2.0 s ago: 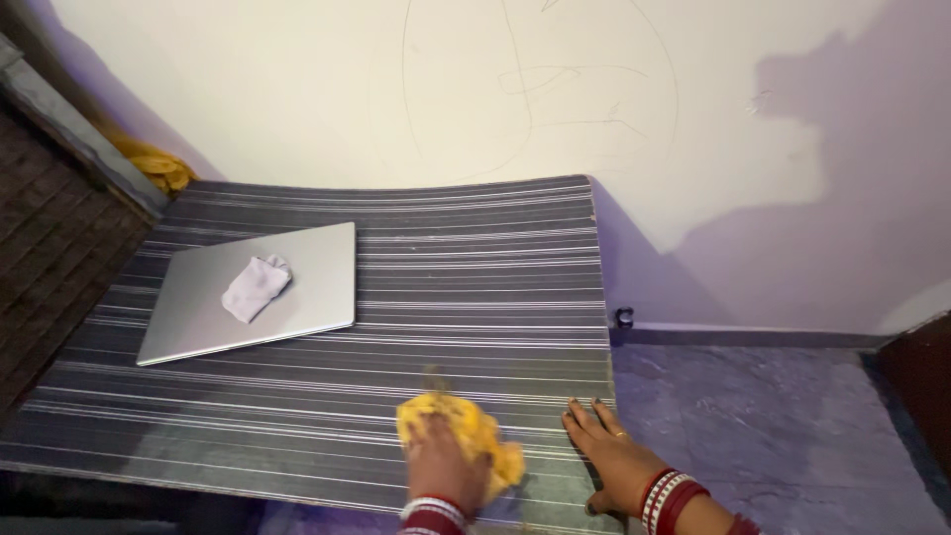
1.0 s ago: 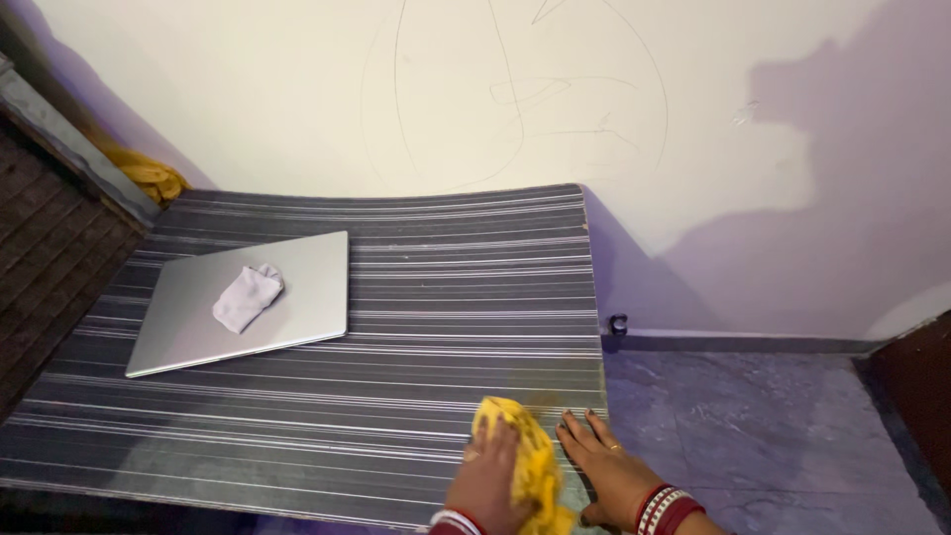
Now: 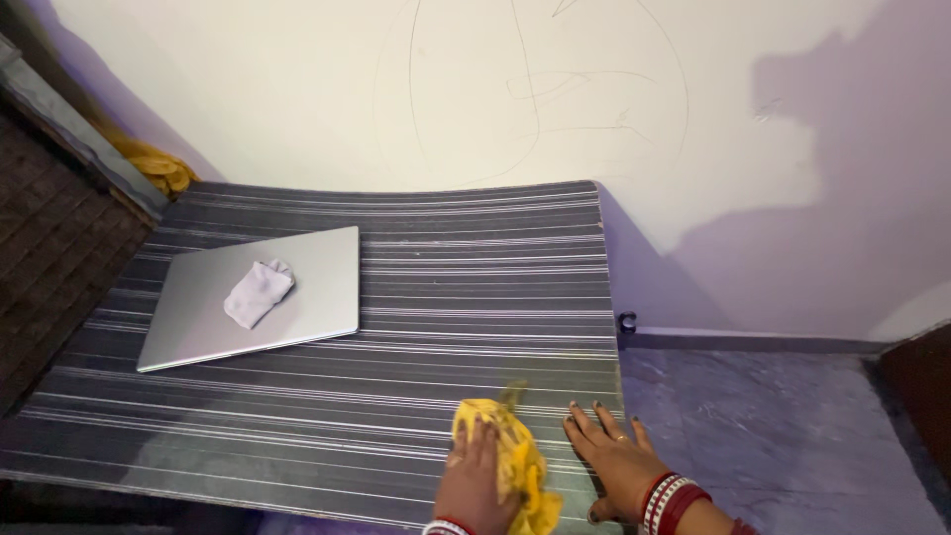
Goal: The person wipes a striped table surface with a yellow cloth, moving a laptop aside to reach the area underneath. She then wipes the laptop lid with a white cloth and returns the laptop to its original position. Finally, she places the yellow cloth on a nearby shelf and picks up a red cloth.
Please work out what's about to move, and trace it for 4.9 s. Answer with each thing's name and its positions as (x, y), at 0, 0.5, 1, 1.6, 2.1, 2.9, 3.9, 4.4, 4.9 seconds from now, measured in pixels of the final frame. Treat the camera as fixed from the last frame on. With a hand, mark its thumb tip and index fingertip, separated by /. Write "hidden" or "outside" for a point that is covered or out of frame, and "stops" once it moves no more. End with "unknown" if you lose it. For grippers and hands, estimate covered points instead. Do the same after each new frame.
yellow cloth: (505, 458) (384, 423) (420, 366) (403, 281) (413, 243) (484, 242) (472, 273) (457, 247) (420, 266)
left hand: (518, 497)/(487, 427) (405, 437)/(363, 388) (433, 389)/(410, 335) (417, 292)/(396, 256) (430, 250)/(401, 219) (497, 259)/(484, 216) (482, 292)/(471, 246) (476, 261)/(450, 226) (440, 283)/(418, 243)
right hand: (594, 525)/(565, 420) (570, 454)/(560, 365) (544, 390)/(550, 320) (531, 369)/(545, 297) (525, 364)/(541, 284) (525, 357)/(539, 280) stops

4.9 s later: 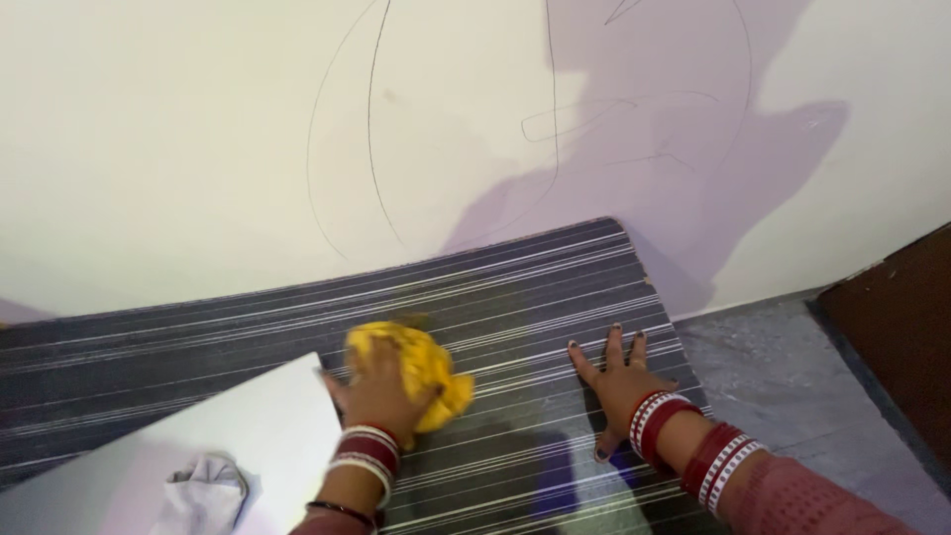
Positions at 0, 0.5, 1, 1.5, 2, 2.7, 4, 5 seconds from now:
yellow cloth: (406, 372) (469, 437) (448, 465) (529, 486) (585, 497) (638, 492) (609, 327) (592, 255)
left hand: (443, 389)/(390, 338) (505, 455)/(441, 396) (483, 489)/(425, 422) (566, 497)/(489, 447) (538, 451)/(504, 424) (611, 485)/(623, 465) (518, 408)/(474, 373) (508, 380)/(462, 347)
right hand: (601, 461)/(568, 341) (600, 462)/(562, 339) (602, 472)/(583, 371) (633, 523)/(613, 440) outside/(579, 470) (642, 503)/(629, 460) (604, 354)/(584, 314) (579, 280)/(572, 242)

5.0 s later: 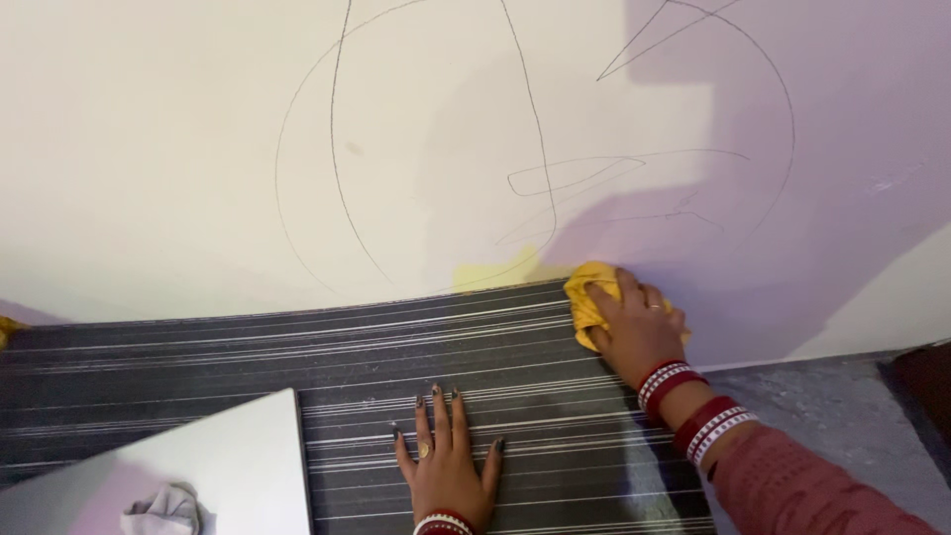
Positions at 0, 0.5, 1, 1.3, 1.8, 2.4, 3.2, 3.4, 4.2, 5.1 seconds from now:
yellow cloth: (612, 308) (649, 377) (631, 359) (586, 381) (603, 399) (515, 407) outside (645, 502) outside outside
left hand: (495, 441)/(452, 394) (498, 437)/(456, 390) (495, 437)/(454, 390) (487, 432)/(455, 387) (471, 434)/(455, 385) (473, 438)/(449, 392) (489, 533)/(466, 476) outside outside outside
right hand: (593, 335)/(592, 289) (642, 412)/(644, 362) (622, 387)/(620, 338) (573, 421)/(554, 363) (596, 441)/(575, 383) (505, 448)/(478, 401) outside outside/(616, 473) outside outside

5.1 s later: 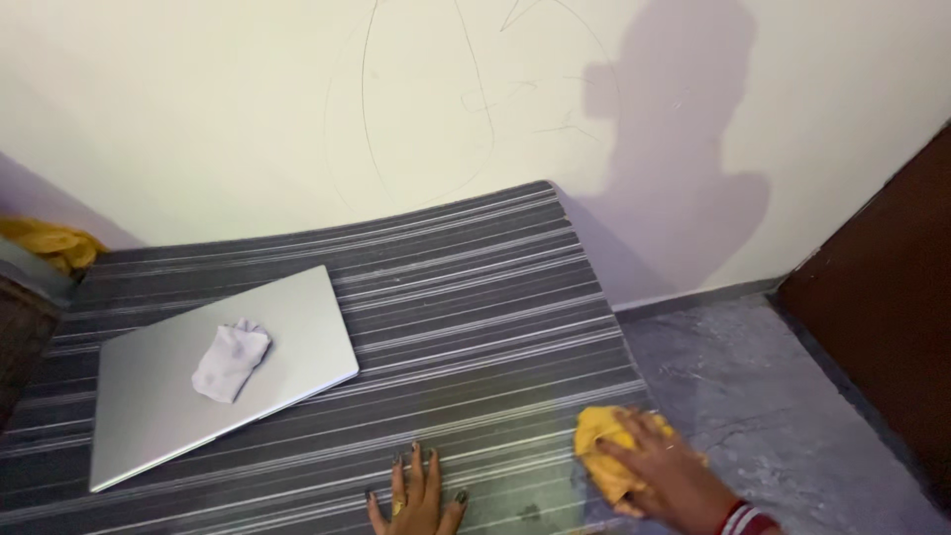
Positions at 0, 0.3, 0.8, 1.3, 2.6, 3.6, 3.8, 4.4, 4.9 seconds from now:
yellow cloth: (624, 458) (588, 476) (617, 456) (539, 502) (587, 402) (515, 376) (561, 338) (526, 293) (546, 209)
left hand: (462, 492)/(433, 451) (459, 489)/(442, 453) (463, 491)/(444, 450) (462, 491)/(443, 451) (450, 477)/(433, 387) (478, 419)/(451, 355) (482, 402)/(454, 333) (495, 354)/(488, 291) (494, 335)/(491, 276)
right hand: (630, 496)/(597, 439) (591, 518)/(557, 461) (609, 500)/(589, 434) outside/(510, 490) (571, 436)/(567, 379) (517, 408)/(498, 361) (551, 366)/(539, 320) (524, 313)/(503, 278) (541, 232)/(537, 197)

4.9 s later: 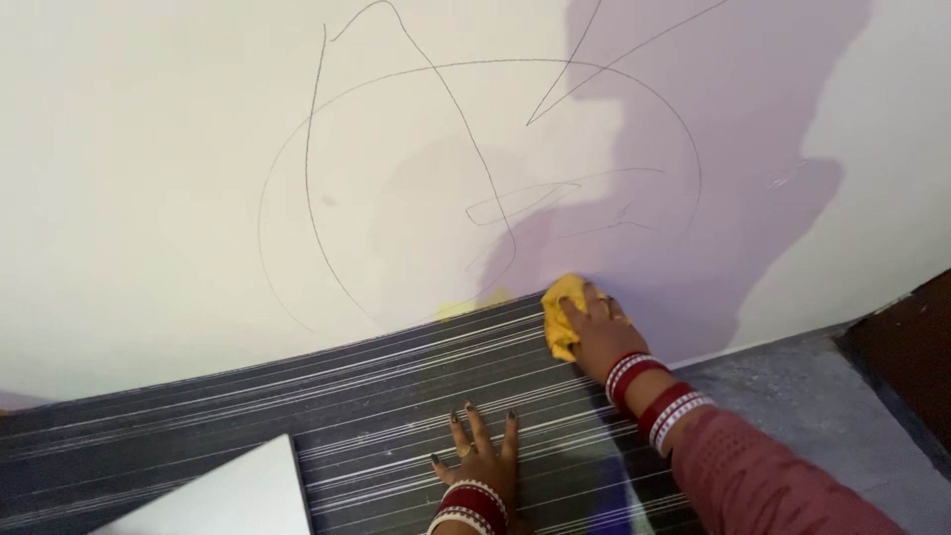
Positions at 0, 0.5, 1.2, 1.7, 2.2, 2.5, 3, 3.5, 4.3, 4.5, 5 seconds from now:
yellow cloth: (576, 317) (607, 362) (652, 471) outside outside outside outside outside outside outside outside
left hand: (527, 514)/(512, 414) outside/(511, 415) outside/(506, 489) outside/(507, 523) outside outside outside outside outside outside outside
right hand: (573, 349)/(562, 300) (607, 397)/(598, 339) (655, 521)/(637, 447) outside outside/(569, 514) outside outside outside outside outside outside

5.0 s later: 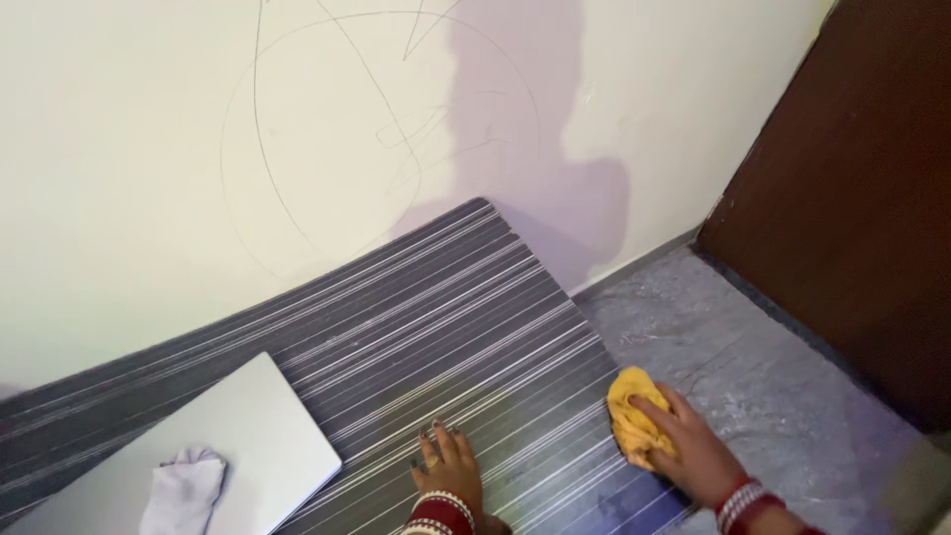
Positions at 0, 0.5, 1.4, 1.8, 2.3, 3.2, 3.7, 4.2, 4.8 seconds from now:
yellow cloth: (640, 416) (614, 399) (541, 301) (502, 246) (465, 233) (512, 390) (487, 338) (514, 395) (456, 452)
left hand: (498, 518)/(456, 426) (508, 505)/(461, 417) (497, 424)/(484, 369) (478, 399)/(464, 344) (483, 402)/(459, 339) (505, 437)/(437, 375) (474, 489)/(409, 447) (434, 506)/(390, 489) outside
right hand: (653, 454)/(630, 395) (619, 436)/(604, 382) (549, 329)/(534, 286) (508, 270)/(493, 234) (467, 258)/(448, 223) (532, 423)/(487, 404) (491, 380)/(462, 332) (534, 422)/(486, 397) (461, 510)/(423, 456)

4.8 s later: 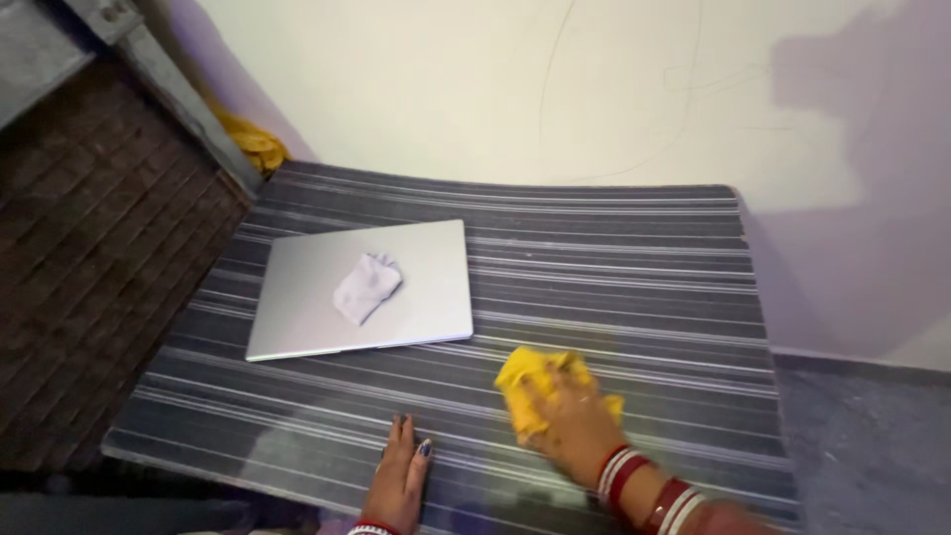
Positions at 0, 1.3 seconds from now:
yellow cloth: (550, 394) (517, 516)
left hand: (420, 449)/(406, 415) (401, 491)/(372, 433)
right hand: (525, 437)/(523, 378) outside/(494, 512)

